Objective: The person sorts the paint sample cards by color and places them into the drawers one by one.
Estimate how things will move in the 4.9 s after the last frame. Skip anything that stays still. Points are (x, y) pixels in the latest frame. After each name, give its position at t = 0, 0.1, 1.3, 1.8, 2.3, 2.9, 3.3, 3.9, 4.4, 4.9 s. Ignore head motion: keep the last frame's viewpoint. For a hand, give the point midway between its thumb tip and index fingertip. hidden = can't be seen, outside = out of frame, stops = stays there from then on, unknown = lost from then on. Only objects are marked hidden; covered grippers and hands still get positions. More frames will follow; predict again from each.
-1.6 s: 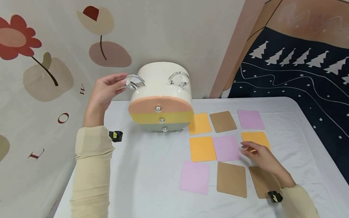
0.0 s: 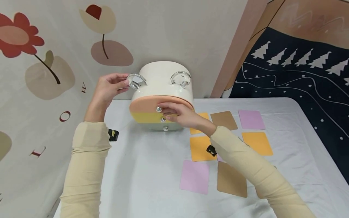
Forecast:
peach drawer with silver knob: (158, 105) (158, 107) (158, 122) stops
orange paint sample card: (202, 148) (202, 148) (202, 148) (202, 148) (202, 148) (202, 150) (211, 136) (203, 106) (166, 123) (164, 126)
pink paint sample card: (220, 158) (220, 158) (220, 158) (220, 158) (220, 158) (226, 152) (220, 147) stops
right hand: (157, 113) (156, 116) (172, 155) (207, 133) (206, 142) (207, 140) (218, 125) (213, 92) (175, 108) (188, 108)

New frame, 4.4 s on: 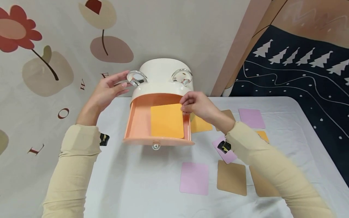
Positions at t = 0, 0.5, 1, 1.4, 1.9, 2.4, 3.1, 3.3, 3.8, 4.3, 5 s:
orange paint sample card: (201, 124) (201, 124) (201, 124) (201, 124) (201, 124) (201, 124) (200, 121) (200, 121) (200, 122) (203, 123) (208, 111)
right hand: (177, 106) (189, 106) (206, 113) (206, 122) (204, 125) (204, 126) (203, 120) (202, 118) (200, 120) (205, 121) (212, 111)

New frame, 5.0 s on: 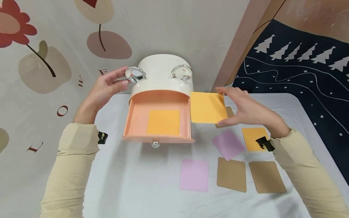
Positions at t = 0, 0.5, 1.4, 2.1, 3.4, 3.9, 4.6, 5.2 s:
orange paint sample card: (208, 108) (172, 116) (169, 123) stops
orange paint sample card: (254, 139) (254, 139) (254, 139) (254, 139) (255, 137) (256, 136) (254, 140) (254, 131)
right hand: (213, 108) (175, 116) (232, 116) (257, 140) (255, 137) (258, 136) (260, 132) (264, 121)

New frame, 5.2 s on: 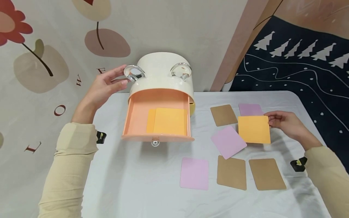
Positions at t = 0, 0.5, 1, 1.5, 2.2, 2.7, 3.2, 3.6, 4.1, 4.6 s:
peach drawer with silver knob: (158, 116) (158, 116) (158, 116) (158, 116) (158, 116) (158, 117) (159, 107) (160, 98) stops
orange paint sample card: (254, 130) (238, 105) (189, 108) (170, 119) (169, 122) (169, 122) (169, 122) hidden hidden hidden
right hand: (264, 119) (249, 91) (200, 92) (181, 107) (179, 141) (158, 155) (159, 125) (165, 109) (197, 109) (225, 127)

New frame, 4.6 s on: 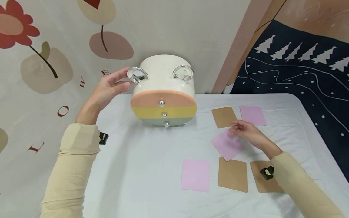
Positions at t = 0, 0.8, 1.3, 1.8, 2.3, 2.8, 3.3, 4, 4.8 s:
yellow drawer with silver knob: (164, 113) (164, 113) (163, 113) (163, 114) (162, 122) (162, 128) stops
right hand: (226, 128) (177, 129) (161, 121) (162, 122) (161, 142) (161, 158) (173, 164) (227, 137) (225, 137)

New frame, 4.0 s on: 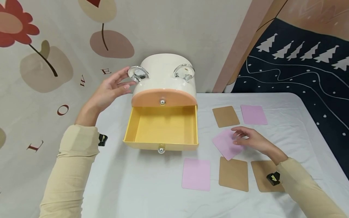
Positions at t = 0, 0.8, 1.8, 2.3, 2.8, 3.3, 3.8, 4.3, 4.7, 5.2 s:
pink paint sample card: (227, 145) (227, 145) (231, 131) (215, 115) (182, 121) (175, 132) stops
right hand: (228, 136) (226, 136) (239, 119) (225, 101) (192, 106) (185, 112) (200, 124) (205, 154) (204, 165) (203, 168)

